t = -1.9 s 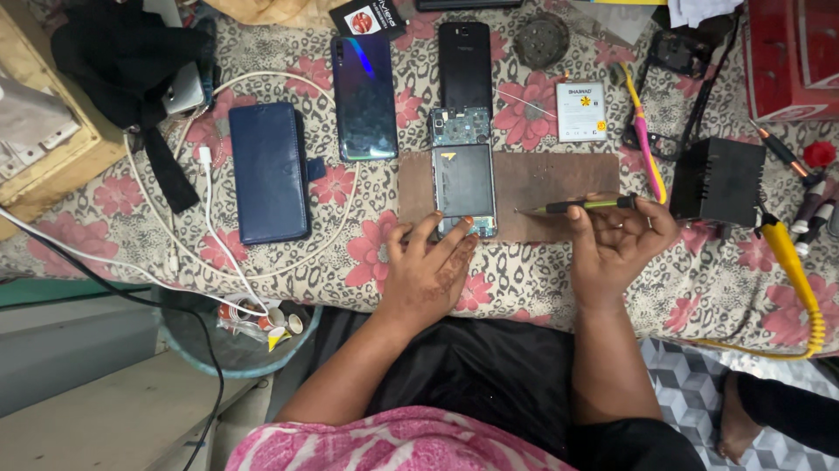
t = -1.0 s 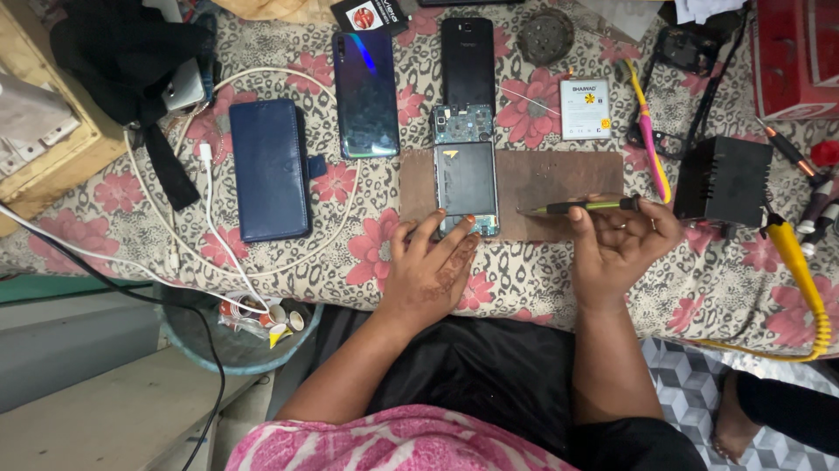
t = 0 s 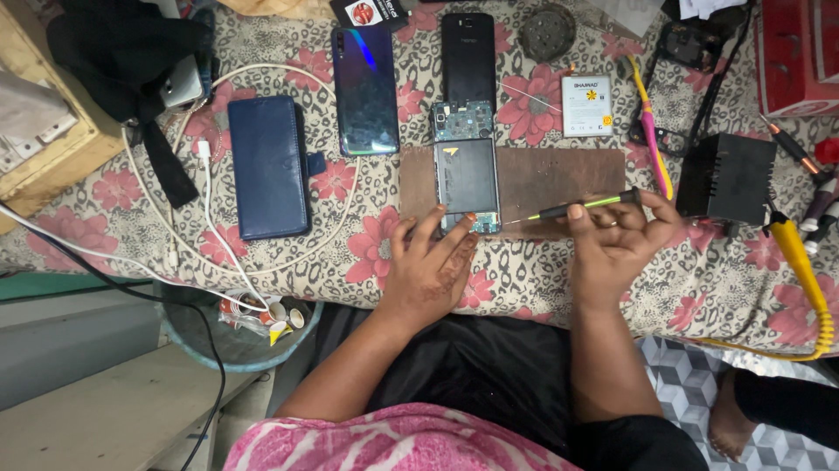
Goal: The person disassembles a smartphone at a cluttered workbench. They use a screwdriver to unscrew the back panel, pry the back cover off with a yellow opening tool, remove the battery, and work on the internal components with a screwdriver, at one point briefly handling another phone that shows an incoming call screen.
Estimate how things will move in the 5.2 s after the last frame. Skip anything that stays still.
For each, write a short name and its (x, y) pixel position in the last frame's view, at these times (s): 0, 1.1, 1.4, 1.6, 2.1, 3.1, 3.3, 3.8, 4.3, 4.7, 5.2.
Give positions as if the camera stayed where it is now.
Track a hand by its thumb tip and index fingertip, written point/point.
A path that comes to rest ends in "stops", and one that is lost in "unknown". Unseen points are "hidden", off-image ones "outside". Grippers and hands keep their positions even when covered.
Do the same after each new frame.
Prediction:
green and black screwdriver: (579, 207) (549, 208) (548, 207) (548, 207) (548, 207) (534, 230) (516, 233) (512, 232) stops
right hand: (580, 211)/(642, 198) (550, 207)/(606, 188) (551, 206)/(606, 187) (551, 206)/(606, 187) (551, 206)/(606, 187) (519, 240)/(565, 229) (508, 245)/(538, 229) (497, 246)/(530, 230) (503, 240)/(532, 219) (498, 235)/(525, 221) (495, 237)/(528, 218)

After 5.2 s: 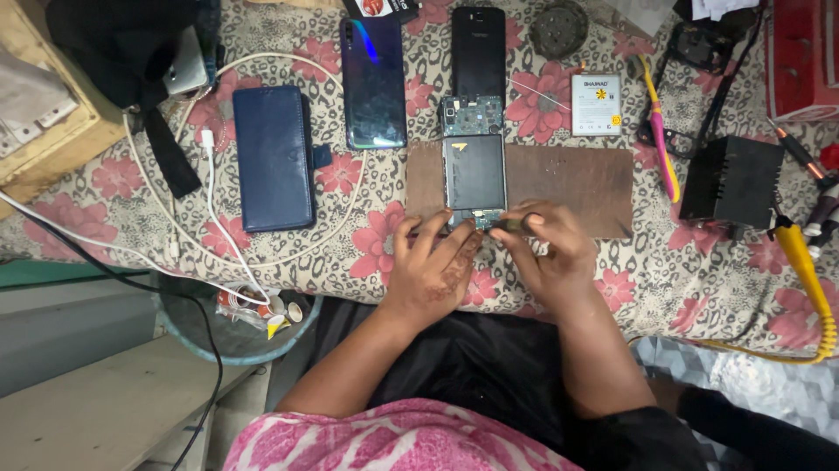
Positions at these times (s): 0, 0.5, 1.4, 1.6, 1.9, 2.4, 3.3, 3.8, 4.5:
right hand: (497, 235)/(532, 217) (496, 241)/(531, 224) (505, 238)/(522, 231) (499, 237)/(538, 228) (507, 235)/(541, 216) (505, 237)/(535, 211) (495, 238)/(545, 226) (497, 233)/(527, 218) (496, 235)/(522, 223)

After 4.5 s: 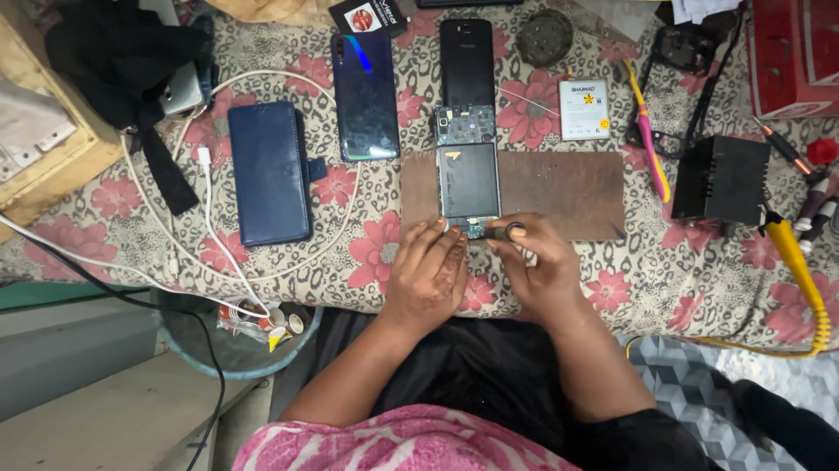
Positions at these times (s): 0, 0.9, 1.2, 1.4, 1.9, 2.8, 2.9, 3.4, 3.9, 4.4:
green and black screwdriver: (502, 233) (598, 196) (605, 196) (609, 195) (614, 194) (609, 193) stops
opened smartphone with exposed circuit board: (468, 173) (466, 176) (469, 198) stops
left hand: (462, 253)/(463, 237) (480, 245)/(475, 220) (482, 264)/(475, 233) (474, 205)/(463, 164) (474, 192)/(470, 144) (465, 279)/(458, 267) (466, 278)/(457, 267) stops
right hand: (493, 240)/(518, 228) (576, 210)/(649, 190) (583, 209)/(657, 192) (588, 204)/(662, 191) (600, 200)/(680, 190) (594, 200)/(673, 189) (593, 201)/(673, 190) (592, 201)/(670, 191) stops

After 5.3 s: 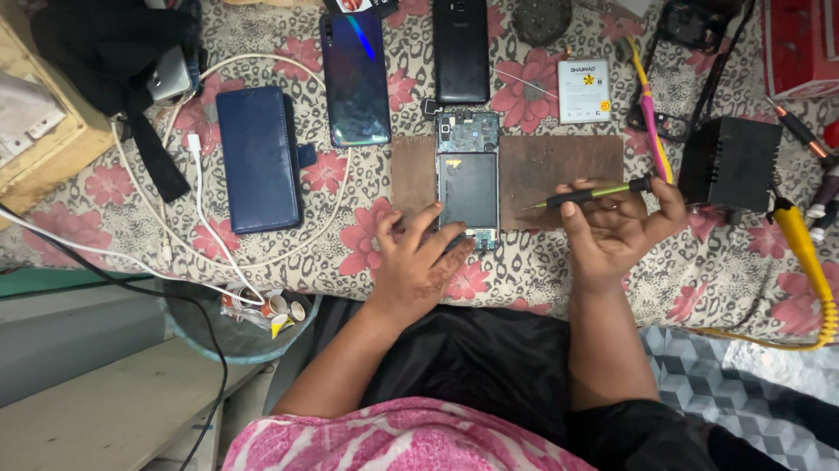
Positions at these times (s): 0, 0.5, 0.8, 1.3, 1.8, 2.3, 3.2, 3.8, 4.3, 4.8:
green and black screwdriver: (590, 195) (589, 196) (601, 192) (608, 187) (609, 180) (613, 178) (773, 91) hidden hidden hidden
black plastic phone mid-frame: (678, 69) (678, 69) (678, 69) (678, 69) (678, 69) (678, 69) (678, 69) (678, 69) (674, 67) outside
left hand: (459, 258)/(472, 242) (458, 243)/(474, 226) (458, 239)/(475, 223) (472, 249)/(479, 227) (451, 97)/(437, 67) (397, 70)/(319, 6) (428, 133)/(405, 109) (413, 125)/(402, 117) (413, 125)/(404, 114) (336, 156)/(257, 111)
right hand: (571, 206)/(652, 188) (570, 207)/(649, 187) (579, 202)/(659, 193) (586, 195)/(666, 186) (598, 186)/(681, 170) (600, 186)/(686, 166) (746, 94)/(818, 46) (661, 68)/(737, 61) (675, 23)/(700, 38) outside

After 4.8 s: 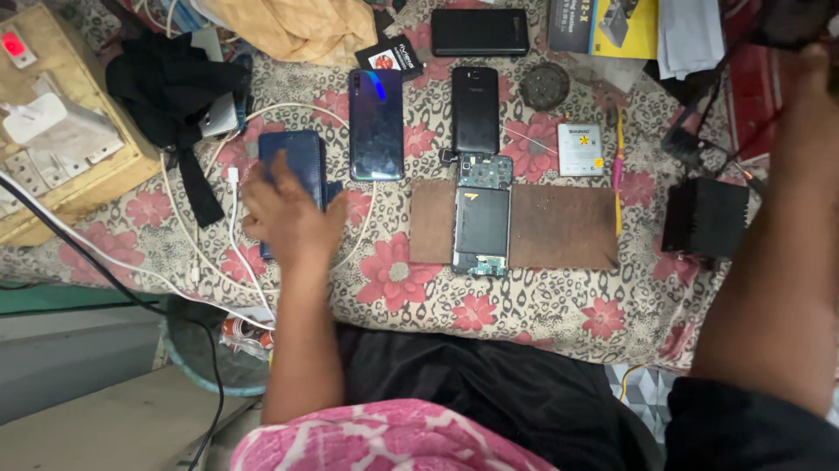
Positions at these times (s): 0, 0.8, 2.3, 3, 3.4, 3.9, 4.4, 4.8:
green and black screwdriver: hidden (768, 248) (611, 210) (662, 241) (536, 235) (556, 222) (544, 257) hidden
black plastic phone mid-frame: (747, 65) (676, 224) (581, 268) (542, 219) (399, 172) (421, 186) (474, 212) (479, 215)
left hand: (347, 194)/(279, 150) (324, 193)/(256, 138) (581, 350)/(567, 299) (522, 286)/(518, 270) (414, 249)/(408, 234) (421, 257)/(417, 238) (446, 267)/(448, 238) (453, 260)/(444, 223)
right hand: (809, 48)/(815, 38) (724, 220)/(740, 229) (588, 207)/(606, 197) (598, 225)/(623, 207) (529, 234)/(530, 229) (558, 227)/(560, 219) (507, 272)/(534, 221) (488, 291)/(508, 231)

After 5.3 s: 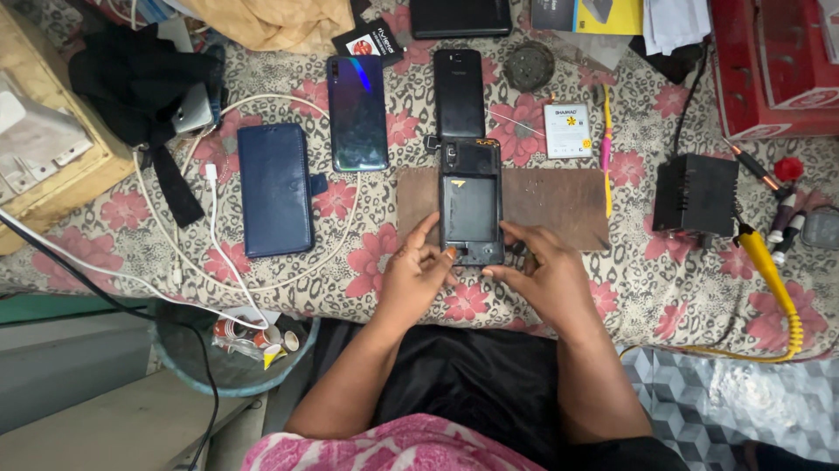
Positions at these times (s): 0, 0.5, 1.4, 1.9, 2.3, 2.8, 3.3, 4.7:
green and black screwdriver: hidden hidden hidden (490, 147) (490, 150) (491, 155) (512, 133) (552, 215)
opened smartphone with exposed circuit board: (469, 203) (472, 202) (475, 204) (479, 204) (483, 207) (481, 211) (486, 208) (471, 246)
black plastic phone mid-frame: (469, 201) (472, 200) (477, 204) (482, 205) (485, 208) (483, 212) (488, 207) (471, 248)
left hand: (454, 254)/(439, 214) (456, 254)/(438, 211) (484, 282)/(450, 221) (483, 276)/(455, 219) (484, 278)/(464, 236) (478, 284)/(461, 243) (475, 283)/(464, 233) (478, 182)/(484, 189)
right hand: (486, 276)/(504, 223) (487, 275)/(504, 221) (496, 175)/(490, 135) (479, 168)/(469, 133) (480, 175)/(474, 143) (478, 178)/(487, 146) (490, 173)/(495, 148) (518, 194)/(510, 205)

